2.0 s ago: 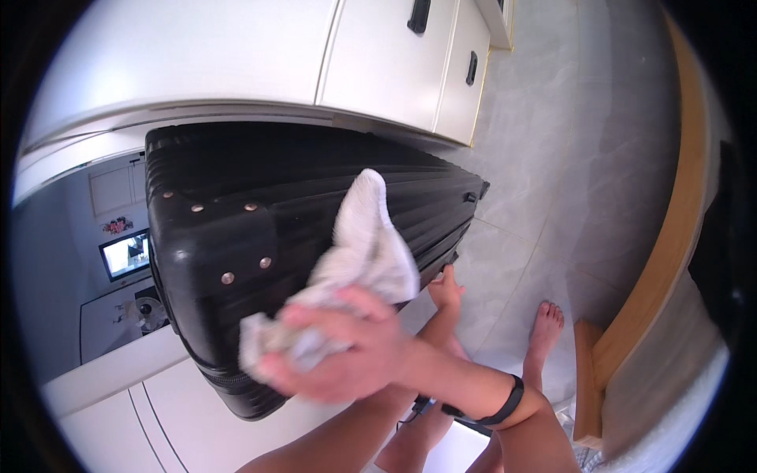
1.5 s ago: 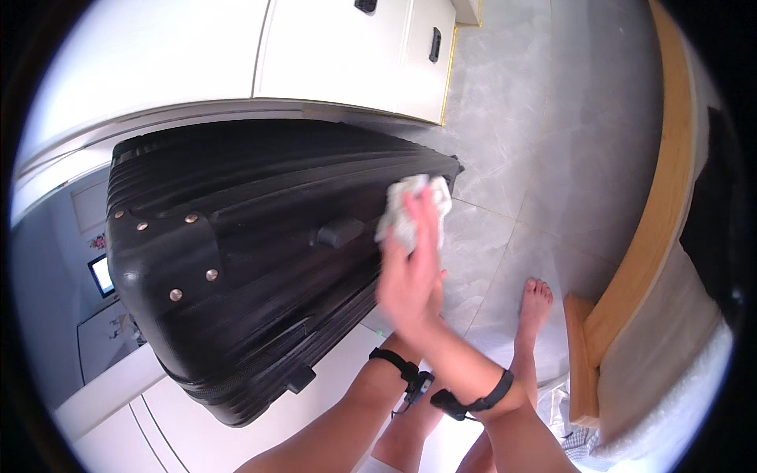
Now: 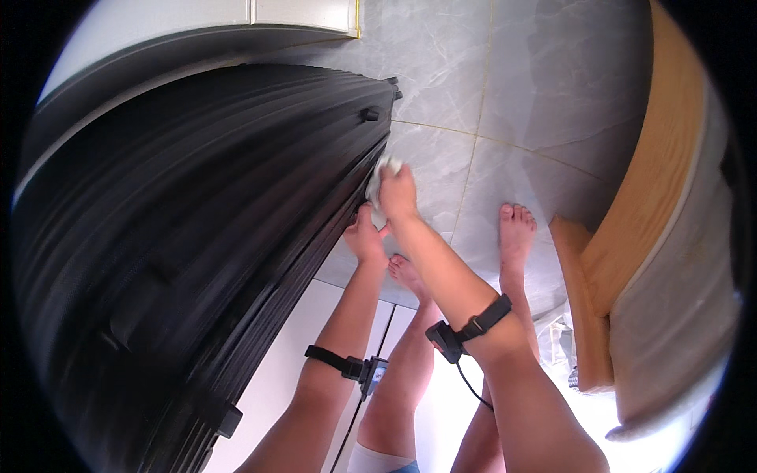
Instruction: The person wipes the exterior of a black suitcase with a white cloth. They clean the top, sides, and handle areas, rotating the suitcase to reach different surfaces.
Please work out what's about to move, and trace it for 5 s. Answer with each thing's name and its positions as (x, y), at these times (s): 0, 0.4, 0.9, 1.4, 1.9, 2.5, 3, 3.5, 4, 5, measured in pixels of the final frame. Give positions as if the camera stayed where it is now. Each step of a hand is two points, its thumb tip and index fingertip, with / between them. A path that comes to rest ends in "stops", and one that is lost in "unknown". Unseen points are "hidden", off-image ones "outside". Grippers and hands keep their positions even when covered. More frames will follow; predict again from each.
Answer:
black suitcase: (201, 236) (184, 242) (192, 220) (61, 332) (114, 327) (100, 352) (128, 311) (159, 287) (161, 272) (114, 321)
white cloth: (382, 183) (376, 109) (169, 416) (172, 244) (264, 338) (211, 408) (247, 350) (347, 220) (356, 209) (185, 337)
left hand: (366, 204)/(372, 206) (384, 202)/(380, 200) (403, 266)/(400, 256) unknown
right hand: (385, 163)/(386, 164) (378, 115)/(369, 95) (203, 429)/(122, 432) (184, 307)/(163, 261) (257, 361)/(286, 306) (233, 453)/(206, 416) (251, 398)/(223, 355) (332, 236)/(336, 209) (341, 214)/(348, 200) (203, 377)/(169, 336)

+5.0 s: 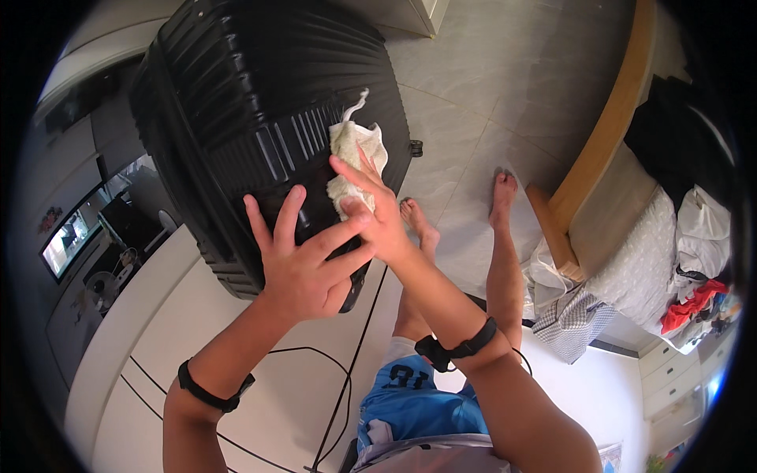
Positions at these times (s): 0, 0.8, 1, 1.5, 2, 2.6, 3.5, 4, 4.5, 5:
black suitcase: (266, 136) (250, 133) (241, 129) (253, 130) (376, 166) (451, 94) (568, 23) (463, 24) (509, 24) (639, 72)
white cloth: (356, 160) (362, 151) (360, 139) (376, 132) (433, 136) (528, 153) (589, 127) (505, 92) (525, 96) (667, 60)
left hand: (340, 258)/(360, 250) (335, 313)/(346, 296) (282, 265)/(291, 257) (297, 271)/(299, 273) (384, 332)/(405, 322) (490, 278)/(514, 267) (571, 171)/(599, 171) (559, 201)/(565, 186) (563, 184)/(581, 171) (578, 172)/(631, 126)
right hand: (343, 203)/(331, 160) (361, 139)/(355, 140) (358, 130)/(352, 128) (379, 126)/(373, 122) (442, 171)/(432, 166) (534, 161)/(519, 144) (557, 138)/(576, 107) (506, 85)/(500, 82) (526, 91)/(517, 80) (651, 82)/(663, 35)

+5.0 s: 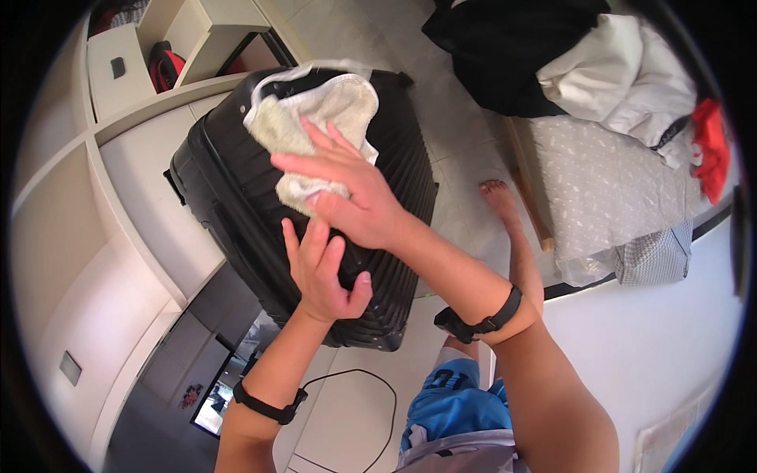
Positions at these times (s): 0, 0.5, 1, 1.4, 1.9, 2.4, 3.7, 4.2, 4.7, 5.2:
black suitcase: (307, 207) (302, 180) (280, 185) (268, 234) (282, 240) (303, 192) (327, 188) (311, 194) (316, 186) (318, 184)
white cloth: (317, 130) (360, 110) (328, 111) (255, 127) (245, 121) (406, 145) (407, 153) (425, 147) (398, 197) (380, 114)
left hand: (365, 269)/(341, 233) (360, 248)/(358, 216) (361, 243)/(346, 213) (375, 230)/(376, 220) (387, 247)/(382, 213) (380, 268)/(382, 234) (368, 299)/(360, 268) (370, 314)/(369, 296) (379, 280)/(383, 253) (380, 286)/(390, 261)
right hand: (314, 200)/(279, 159) (351, 125)/(333, 108) (320, 140)/(300, 114) (264, 201)/(246, 179) (254, 145)/(233, 112) (407, 141)/(401, 135) (402, 156)/(401, 143) (424, 138)/(421, 138) (392, 219)/(385, 185) (376, 117)/(369, 104)

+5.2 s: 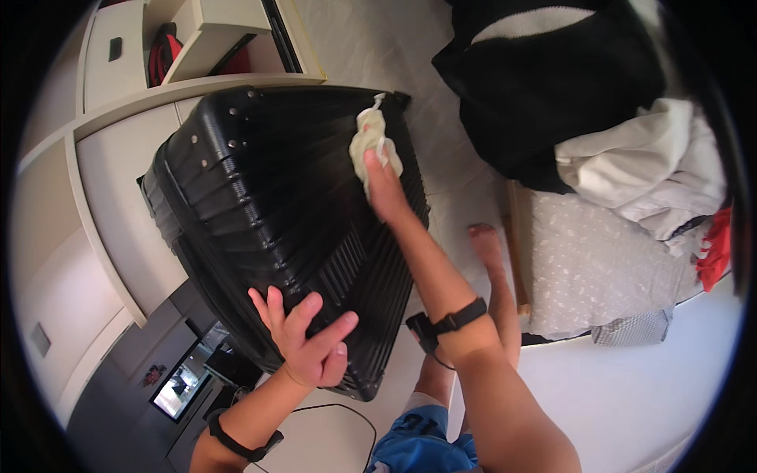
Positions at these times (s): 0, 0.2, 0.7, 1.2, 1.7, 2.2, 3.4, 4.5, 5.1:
black suitcase: (290, 219) (293, 228) (309, 295) (335, 318) (335, 303) (308, 299) (329, 321) (316, 315) (305, 319)
white cloth: (373, 145) (389, 137) (327, 200) (361, 226) (410, 192) (394, 232) (395, 271) (410, 290) (343, 279)
left hand: (337, 342)/(351, 318) (348, 355)/(369, 332) (367, 380)/(381, 361) (352, 353)/(321, 307) (339, 390)/(313, 354) (336, 367)/(336, 339) (369, 375)/(362, 347) (368, 382)/(366, 366) (366, 382)/(361, 365)
right hand: (367, 149)/(364, 131) (384, 121)/(383, 117) (306, 229)/(302, 177) (355, 255)/(345, 215) (404, 179)/(403, 179) (393, 229)/(388, 223) (388, 281)/(377, 256) (401, 296)/(399, 279) (350, 299)/(337, 272)

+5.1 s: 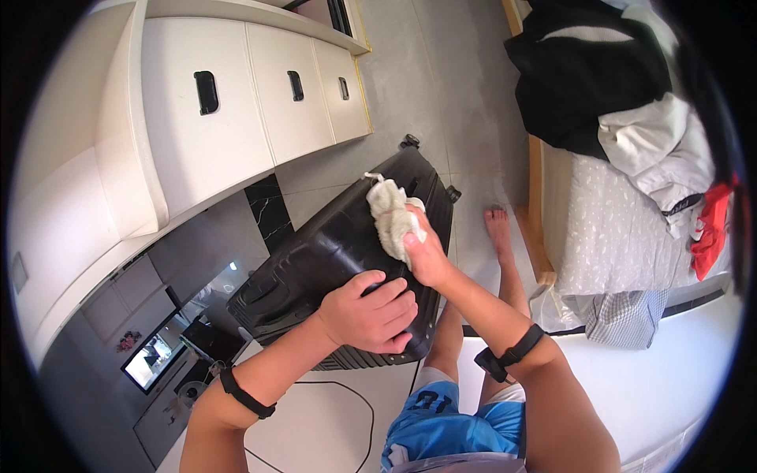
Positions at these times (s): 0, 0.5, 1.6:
white cloth: (395, 216) (394, 195) (398, 187)
right hand: (403, 235)/(385, 212) (389, 199)/(399, 197) (391, 185)/(396, 191)

